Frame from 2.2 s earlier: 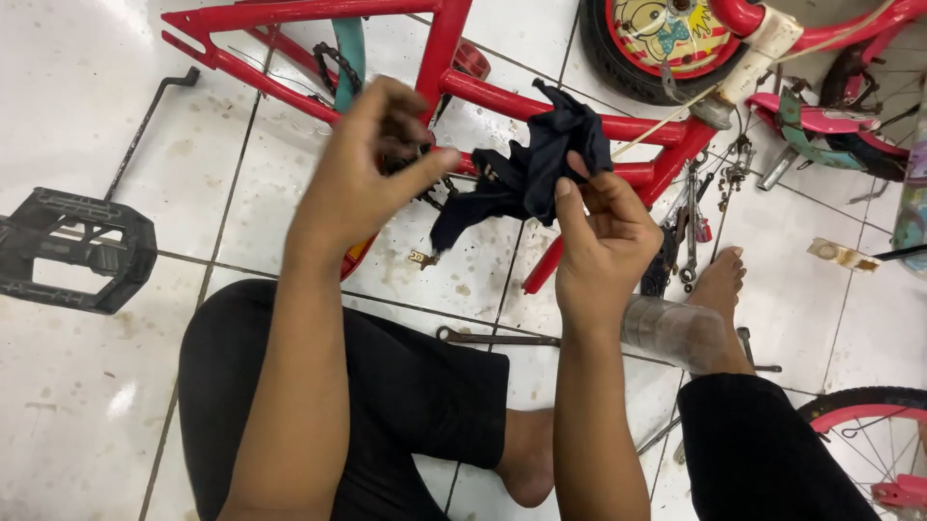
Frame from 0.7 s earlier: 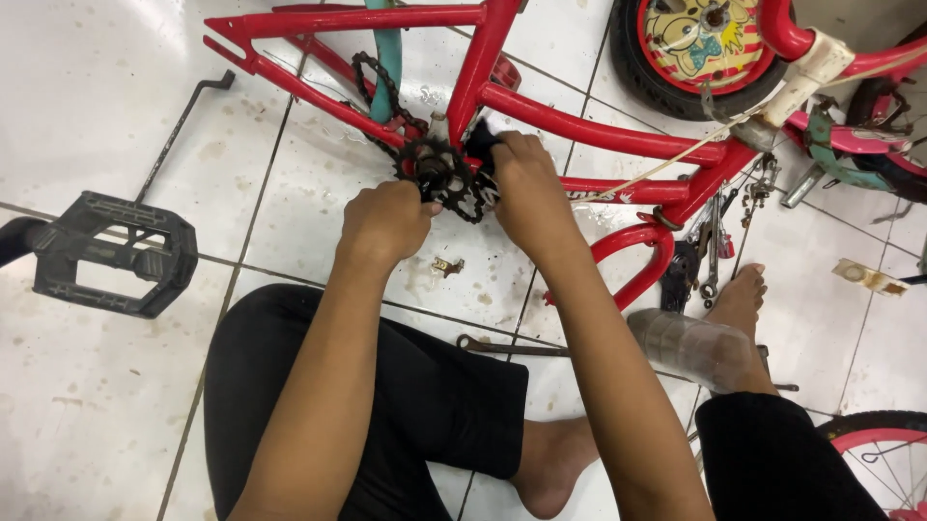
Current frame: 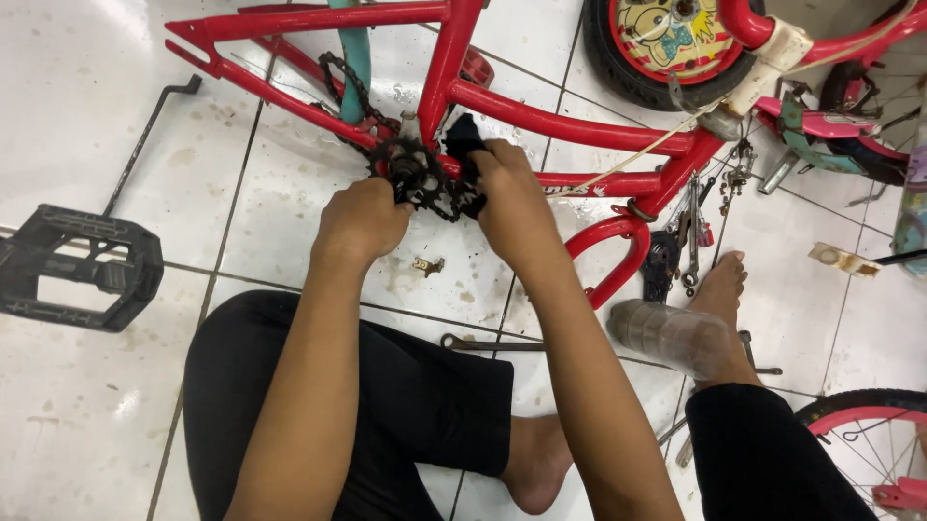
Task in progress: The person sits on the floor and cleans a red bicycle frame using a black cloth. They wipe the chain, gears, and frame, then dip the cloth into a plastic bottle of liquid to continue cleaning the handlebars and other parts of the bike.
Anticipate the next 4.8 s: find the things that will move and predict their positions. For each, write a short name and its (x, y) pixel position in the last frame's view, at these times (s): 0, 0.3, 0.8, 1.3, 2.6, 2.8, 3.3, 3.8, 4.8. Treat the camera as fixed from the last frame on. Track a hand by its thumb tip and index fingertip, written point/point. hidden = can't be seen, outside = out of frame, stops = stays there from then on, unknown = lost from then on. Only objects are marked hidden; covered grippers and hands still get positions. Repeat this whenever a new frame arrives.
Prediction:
black cloth with white lettering: (465, 152) (495, 157) (505, 161) (509, 168) (453, 156) (461, 160) (491, 167) (507, 178) (586, 247)
left hand: (398, 191)/(384, 214) (402, 193)/(388, 216) (395, 198)/(381, 211) (394, 200)/(382, 211) (373, 203)/(373, 217) (369, 203)/(369, 215) (373, 208)/(367, 224) (383, 209)/(367, 227) (533, 192)/(538, 160)
right hand: (490, 194)/(471, 158) (518, 203)/(497, 166) (534, 200)/(514, 170) (535, 196)/(516, 170) (476, 177)/(458, 165) (481, 193)/(467, 166) (514, 206)/(496, 181) (529, 208)/(513, 180) (623, 242)/(612, 179)

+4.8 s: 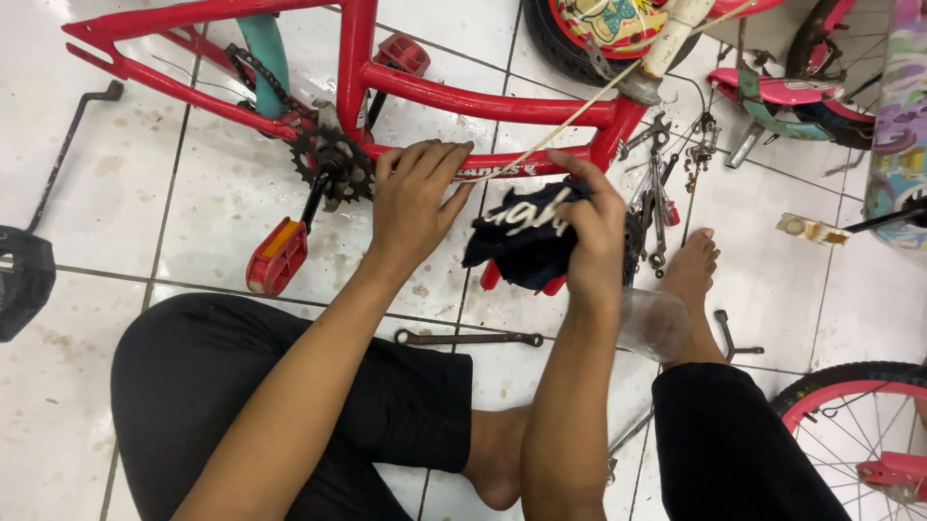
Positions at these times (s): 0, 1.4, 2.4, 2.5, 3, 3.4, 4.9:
black cloth with white lettering: (524, 232) (508, 170) (524, 192) (518, 185) (502, 182) (500, 204) (368, 97)
left hand: (473, 179)/(473, 146) (472, 173)/(478, 159) (474, 170)/(477, 154) (475, 171)/(476, 155) (475, 170)/(476, 153) (477, 171)/(474, 151) (316, 195)/(295, 184)
right hand: (559, 222)/(546, 159) (471, 189)/(496, 165) (540, 191)/(560, 170) (507, 192)/(531, 160) (490, 202)/(512, 167) (500, 206)/(515, 175) (375, 109)/(366, 70)

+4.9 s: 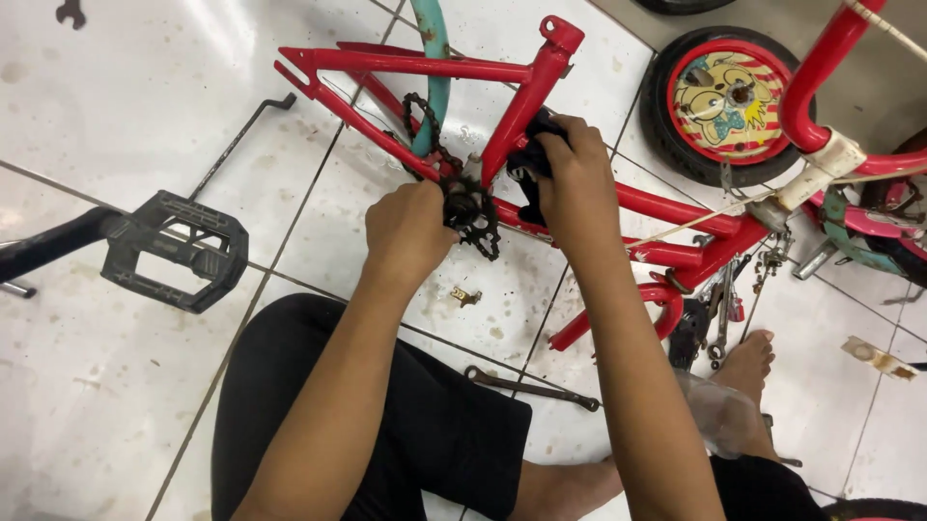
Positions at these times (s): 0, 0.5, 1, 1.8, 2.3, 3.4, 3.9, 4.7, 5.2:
black cloth with white lettering: (530, 162) (589, 187) (611, 189) (618, 175) (543, 167) (601, 194) (624, 207) (593, 195) (569, 167)
red bicycle frame: (524, 143) (523, 142) (524, 138) (529, 135) (526, 135) (519, 140) (517, 144) (504, 140) (507, 136)
left hand: (450, 233)/(433, 218) (449, 220)/(438, 220) (440, 213)/(439, 224) (443, 212)/(443, 218) (442, 217)/(442, 215) (444, 230)/(438, 214) stops
right hand: (532, 173)/(537, 141) (591, 199)/(596, 171) (614, 212)/(623, 182) (621, 209)/(652, 141) (571, 174)/(566, 125) (627, 200)/(613, 177) (655, 215)/(639, 197) (609, 202)/(606, 186) (591, 178)/(582, 172)

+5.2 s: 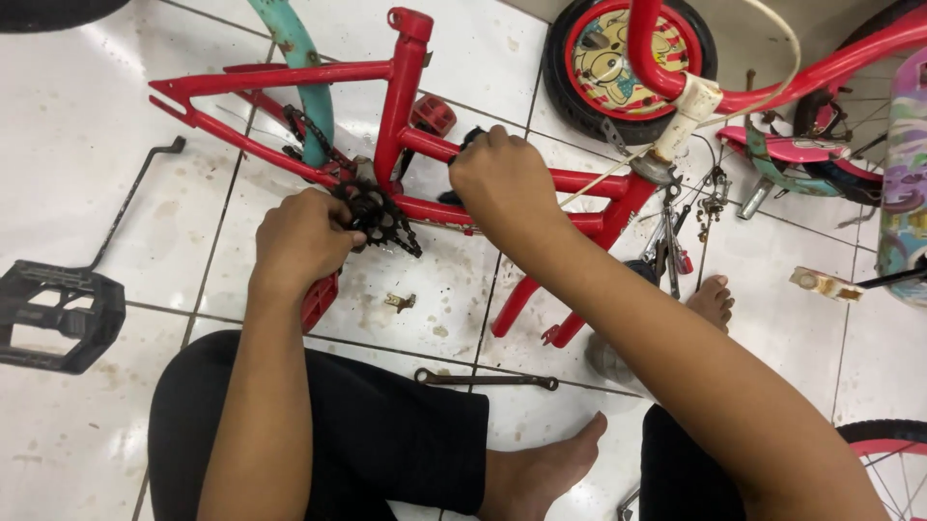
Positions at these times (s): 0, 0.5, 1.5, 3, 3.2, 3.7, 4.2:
black cloth with white lettering: (463, 156) (472, 170) (601, 228) (588, 236) (582, 232) (578, 240) (556, 234)
left hand: (354, 241)/(344, 224) (356, 244)/(346, 228) (505, 234)/(527, 229) (493, 236)/(538, 219) stops
right hand: (487, 163)/(478, 159) (493, 170)/(482, 157) (626, 220)/(614, 200) (606, 224)/(604, 209) (604, 219)/(590, 200) (597, 234)/(594, 207) (573, 216)/(563, 204)

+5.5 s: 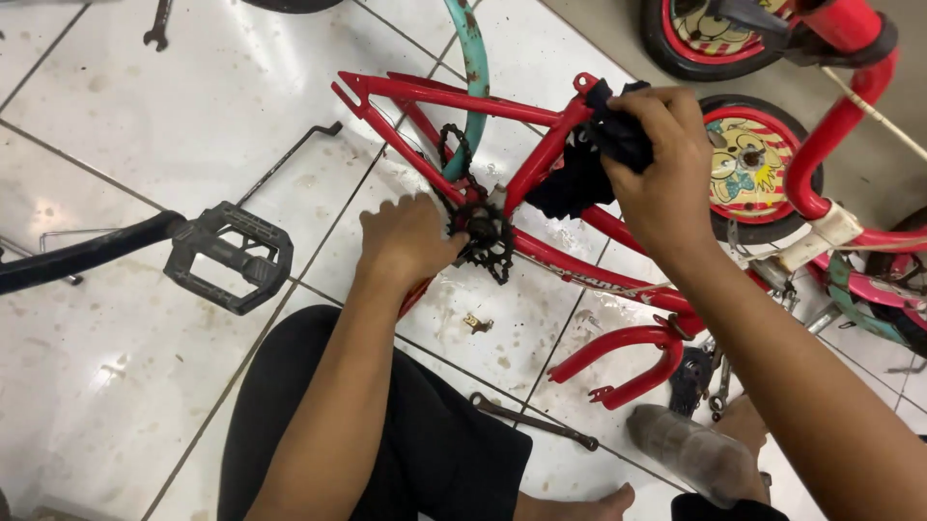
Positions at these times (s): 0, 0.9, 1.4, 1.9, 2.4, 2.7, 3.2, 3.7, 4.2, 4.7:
black cloth with white lettering: (594, 156) (535, 167) (522, 139) (544, 181) (531, 151) (535, 156) (551, 124) (561, 120) (545, 153) (545, 141)
red bicycle frame: (558, 185) (533, 187) (528, 186) stops
left hand: (460, 240)/(425, 225) (441, 262)/(433, 272) (438, 261)/(434, 272) (440, 257)/(433, 271) (428, 265)/(428, 264) (426, 263)/(430, 266) (430, 264)/(427, 264) (432, 264)/(428, 264) (442, 255)/(431, 267) (440, 258)/(428, 268)
right hand: (612, 156)/(614, 104) (543, 158)/(527, 148) (519, 158)/(511, 152) (510, 211)/(500, 210) (554, 156)/(529, 134) (552, 168)/(529, 145) (555, 133)/(546, 91) (569, 141)/(571, 78) (535, 177)/(543, 137) (531, 170)/(533, 129)

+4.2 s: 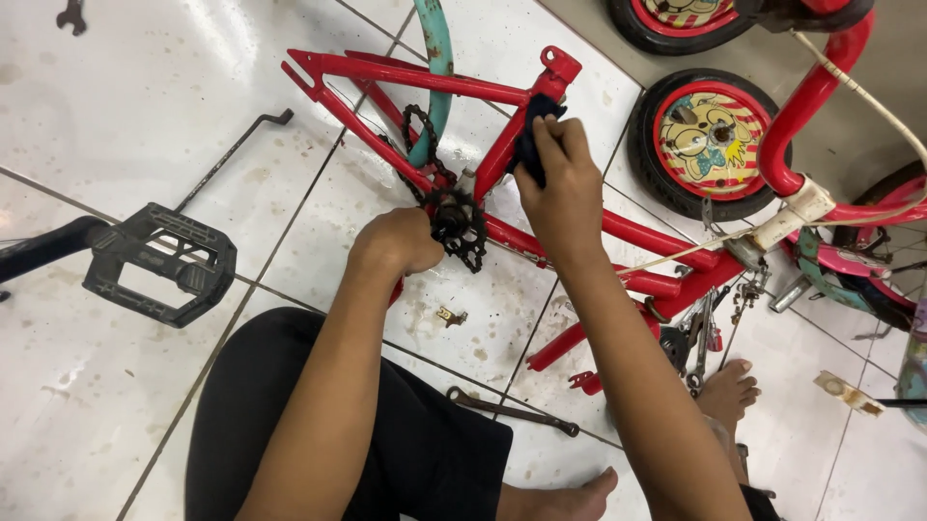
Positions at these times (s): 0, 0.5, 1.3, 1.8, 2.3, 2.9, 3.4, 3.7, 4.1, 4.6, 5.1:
black cloth with white lettering: (535, 136) (534, 122) (726, 321) (671, 367) (682, 328) (723, 302) (718, 287) (709, 295) (637, 322) (525, 217) (463, 208)
red bicycle frame: (513, 164) (512, 164) (512, 153) (526, 164) (535, 171) (555, 195) (562, 198) (560, 202) (559, 216) (565, 210) (564, 199)
left hand: (426, 243)/(415, 255) (425, 246)/(412, 256) (429, 239)/(420, 254) (463, 219)/(445, 252) (482, 243)/(466, 275) (530, 279)/(510, 306) (544, 290)/(528, 313) (542, 302)/(527, 314) (476, 296)/(449, 288) (354, 189)/(345, 209) (352, 195)/(361, 225)
right hand: (523, 162)/(533, 118) (520, 153)/(522, 110) (756, 286)/(722, 276) (674, 298)/(685, 285) (687, 259)/(694, 257) (737, 227)/(742, 248) (742, 220)/(742, 239) (732, 241)/(738, 241) (645, 273)/(650, 256) (554, 196)/(555, 158) (470, 195)/(461, 171)

